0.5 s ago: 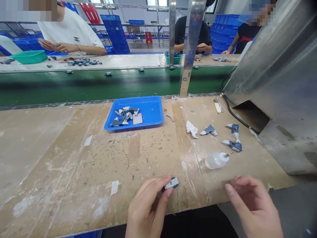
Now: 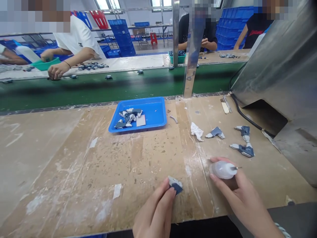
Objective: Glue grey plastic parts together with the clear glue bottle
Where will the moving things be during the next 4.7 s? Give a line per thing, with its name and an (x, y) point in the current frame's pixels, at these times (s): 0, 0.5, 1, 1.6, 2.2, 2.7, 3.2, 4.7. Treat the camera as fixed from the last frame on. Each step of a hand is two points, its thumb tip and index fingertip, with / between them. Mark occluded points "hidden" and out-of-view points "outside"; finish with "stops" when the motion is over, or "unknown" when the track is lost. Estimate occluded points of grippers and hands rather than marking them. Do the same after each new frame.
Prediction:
grey and white plastic part: (175, 186) (178, 190) (181, 196) (180, 195) (180, 195) (180, 196) hidden (188, 201)
clear glue bottle: (223, 170) (235, 179) (230, 182) (222, 194) (217, 195) (220, 195) (238, 192) (244, 192)
left hand: (167, 195)/(172, 191) (169, 202)/(178, 195) (170, 209)/(181, 205) (172, 207)/(178, 207) stops
right hand: (213, 176)/(214, 163) (229, 186)/(233, 170) (237, 182)/(223, 171) (225, 205)/(211, 187) (231, 213)/(208, 189) (235, 205)/(211, 189) (251, 189)/(226, 181) (237, 187)/(222, 188)

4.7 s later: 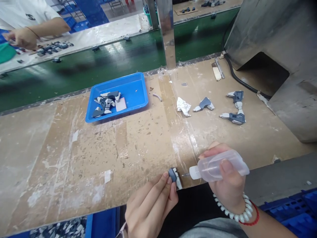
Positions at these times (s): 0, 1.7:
clear glue bottle: (221, 167) (214, 148)
left hand: (171, 185)/(173, 190) (166, 186)/(171, 179)
right hand: (217, 159)/(204, 161) (211, 160)/(218, 143)

